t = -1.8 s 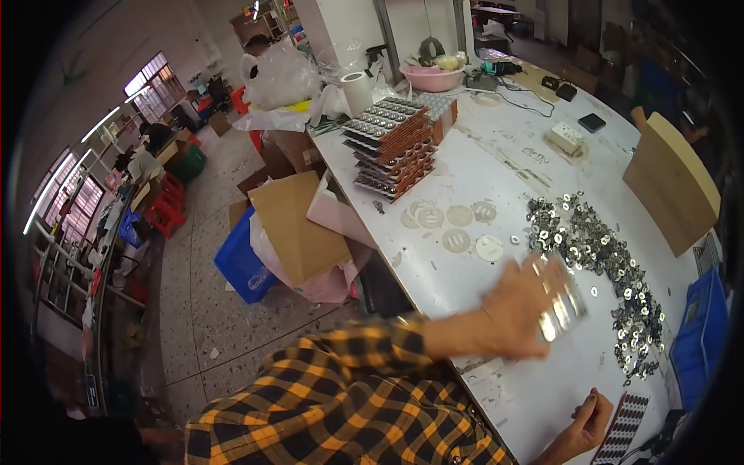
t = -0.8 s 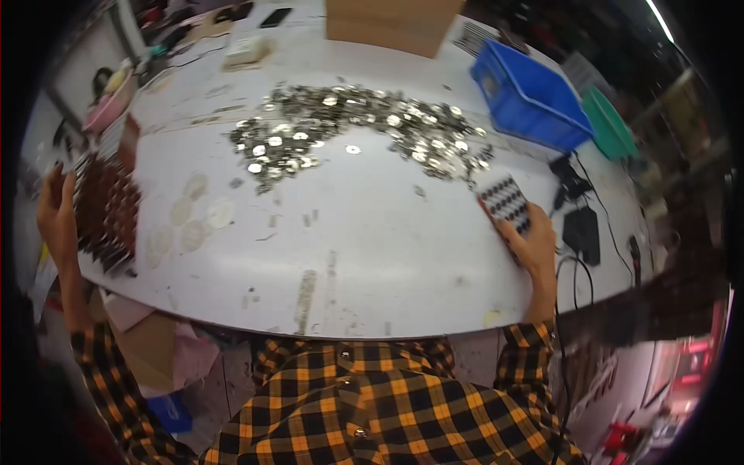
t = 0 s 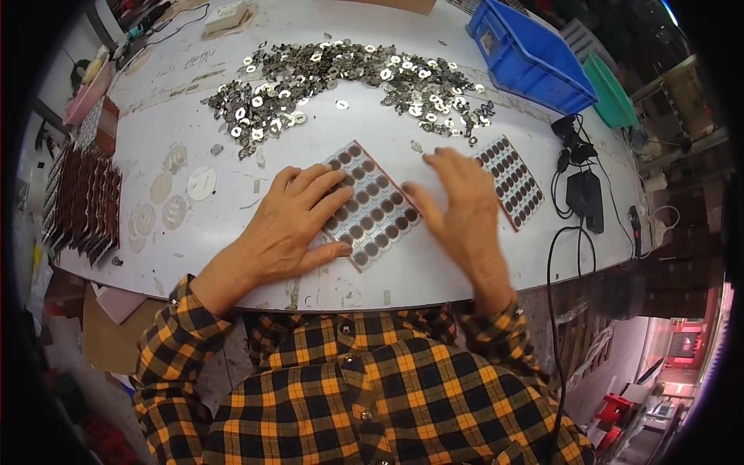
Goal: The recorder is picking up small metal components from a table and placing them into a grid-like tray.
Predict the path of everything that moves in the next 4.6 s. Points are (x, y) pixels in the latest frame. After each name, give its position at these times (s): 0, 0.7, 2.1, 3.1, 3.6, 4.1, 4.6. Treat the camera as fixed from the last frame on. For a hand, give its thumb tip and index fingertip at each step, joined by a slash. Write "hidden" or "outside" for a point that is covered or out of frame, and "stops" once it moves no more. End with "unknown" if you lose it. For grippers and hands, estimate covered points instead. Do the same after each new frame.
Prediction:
circuit board with round dark pads: (365, 206) (369, 215) (398, 212) (403, 214) (402, 213) (397, 210) (392, 212)
small round metal clip: (416, 146) (407, 147) (356, 188) (401, 148) (410, 135) (403, 138) (401, 123)
left hand: (346, 246)/(345, 186) (391, 224)/(381, 201) (409, 286)/(411, 226) (406, 292)/(409, 233) (405, 293)/(408, 234) (402, 290)/(408, 232) (414, 385)/(397, 368)
right hand: (412, 189)/(431, 157) (403, 139)/(406, 140) (357, 184)/(356, 176) (397, 141)/(396, 133) (405, 132)/(405, 122) (402, 133)/(401, 124) (404, 119)/(401, 110)

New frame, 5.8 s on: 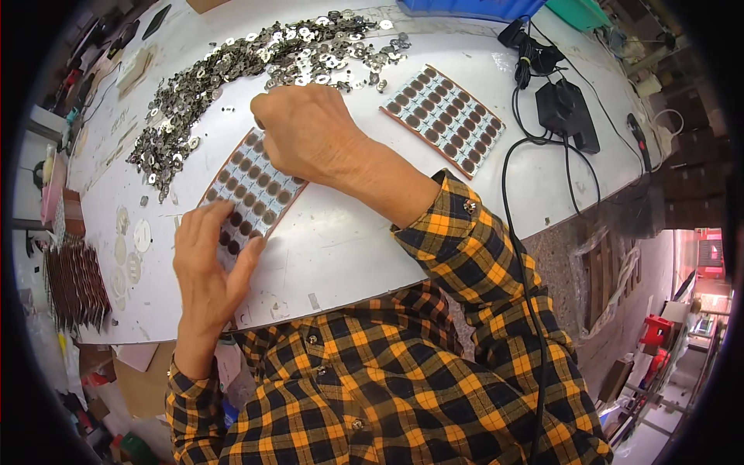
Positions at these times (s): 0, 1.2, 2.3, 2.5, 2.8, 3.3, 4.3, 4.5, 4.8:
circuit board with round dark pads: (253, 192) (295, 207) (335, 204) (334, 204) (334, 201) stops
left hand: (250, 240)/(232, 215) (289, 256)/(279, 192) (347, 293)/(340, 225) (349, 292)/(340, 225) (350, 286)/(341, 221) stops
right hand: (276, 126)/(274, 125) (289, 156)/(291, 146) (285, 176)/(282, 169) (289, 176)/(285, 169) (288, 183)/(283, 175) (291, 178)/(285, 169) (292, 176)/(292, 171) stops

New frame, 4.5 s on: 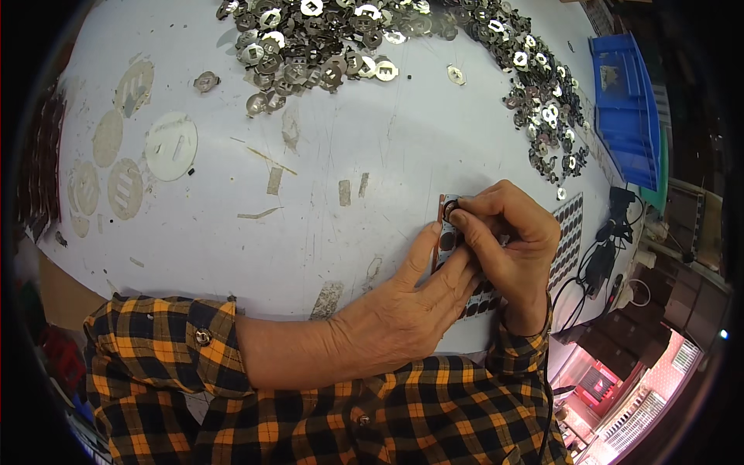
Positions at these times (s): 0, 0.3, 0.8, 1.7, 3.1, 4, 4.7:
circuit board filled with metal clips: hidden hidden hidden hidden hidden (373, 237) (389, 225)
circuit board with round dark pads: (477, 256) (470, 256) (471, 251) (465, 313) stops
right hand: (460, 214)/(462, 211) (458, 217)/(460, 212) (481, 197)/(481, 191) (465, 183)/(475, 183) (461, 191)/(472, 191) (451, 260)/(412, 229) (428, 266)/(408, 232)

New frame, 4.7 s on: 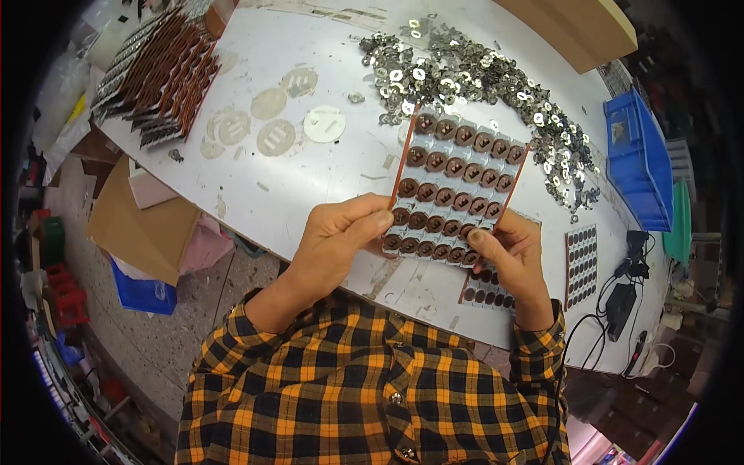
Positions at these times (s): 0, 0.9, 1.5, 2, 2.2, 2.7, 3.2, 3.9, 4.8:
circuit board filled with metal clips: (453, 189) (462, 188) (360, 139) (212, 98) (106, 57) (161, 43) (141, 40) hidden hidden
circuit board with round dark pads: (493, 277) (493, 277) (493, 277) (493, 277) (493, 277) (493, 277) (493, 277) (516, 259) (503, 249)
pair of circuit boards with round dark pads: (581, 266) (581, 266) (581, 266) (581, 266) (581, 266) (581, 266) (581, 266) (568, 276) (561, 278)
left hand: (386, 213)/(409, 208) (449, 243)/(404, 160) (380, 211)/(316, 112) (265, 177)/(193, 84) (145, 92)/(94, 63) (167, 65)/(135, 54) (162, 71)/(143, 35) (463, 284)/(499, 254) (491, 302)/(526, 275)
right hand: (473, 233)/(461, 220) (485, 231)/(474, 224) (464, 238)/(461, 225) (437, 261)/(441, 241) (438, 263)/(443, 244) (426, 282)/(440, 259) (540, 284)/(563, 276) (545, 310)/(575, 288) (532, 320)/(557, 302)

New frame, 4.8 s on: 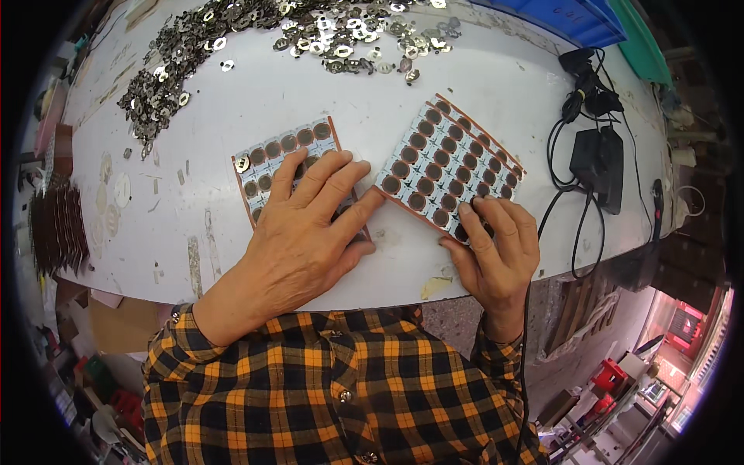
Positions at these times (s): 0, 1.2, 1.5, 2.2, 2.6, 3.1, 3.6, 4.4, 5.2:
circuit board with round dark pads: (300, 188) (288, 213) (288, 213) (288, 213) (288, 213) (288, 213) (288, 213) (307, 199) (312, 197)
pair of circuit boards with round dark pads: (450, 170) (446, 172) (454, 180) (439, 212) (428, 201) (442, 207) (478, 172) (489, 147) (489, 147)
small round metal clip: hidden hidden hidden hidden hidden hidden hidden (384, 107) (259, 152)
left hand: (354, 249)/(377, 195) (336, 240)/(372, 160) (379, 219)/(457, 151) (411, 179)/(464, 141) (427, 173)/(419, 175) (415, 193)/(397, 192) (321, 265)/(344, 205) (320, 294)/(321, 218) (325, 291)/(321, 222)
right hand: (447, 242)/(465, 206) (449, 251)/(535, 164) (471, 254)/(507, 226) (438, 272)/(472, 253) (462, 254)/(515, 226) (496, 234)/(517, 192) (504, 167)/(522, 131) (409, 112)/(408, 94) (290, 146)/(290, 132)

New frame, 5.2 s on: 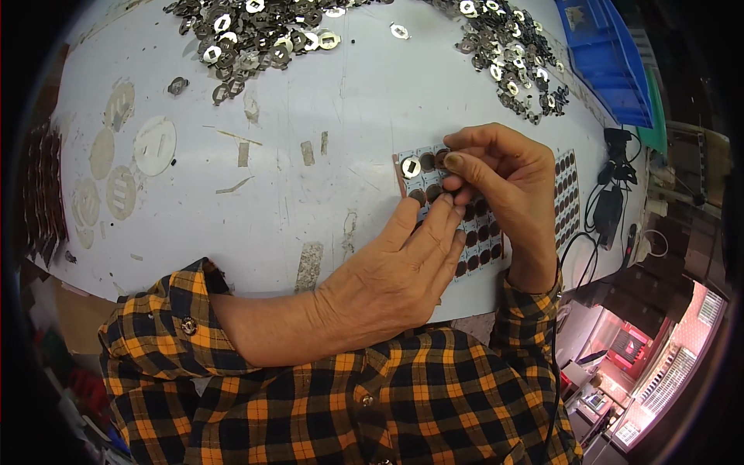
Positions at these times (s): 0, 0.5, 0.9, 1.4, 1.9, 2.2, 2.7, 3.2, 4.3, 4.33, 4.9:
circuit board with round dark pads: (451, 212) (450, 212) (450, 212) (452, 213) (439, 200) (438, 200) (442, 205) (439, 203) (439, 210) (439, 209) (433, 209)
small round metal clip: (410, 167) (410, 167) (410, 167) (408, 169) (386, 173) stops
small round metal clip: (444, 159) (429, 161) (428, 162) (417, 163) (405, 164) stops
small round metal clip: hidden hidden hidden hidden hidden (379, 91) (389, 85) (388, 102) (427, 159) (428, 159) (422, 159)
left hand: (428, 298)/(450, 235) (430, 298)/(455, 233) (432, 297)/(452, 233) (432, 296)/(446, 239) (422, 293)/(439, 230) (421, 290)/(433, 233) (433, 283)/(434, 234) (431, 278)/(432, 234) (425, 289)/(437, 236) (426, 289)/(436, 236) (431, 281)/(433, 237)
right hand: (450, 156)/(444, 140) (441, 170)/(440, 157) (436, 174)/(436, 157) (424, 178)/(422, 155) (526, 103)/(511, 78) (508, 98)/(496, 76) (407, 85)/(392, 71) (437, 90)/(418, 75) (434, 165)/(430, 149) stops

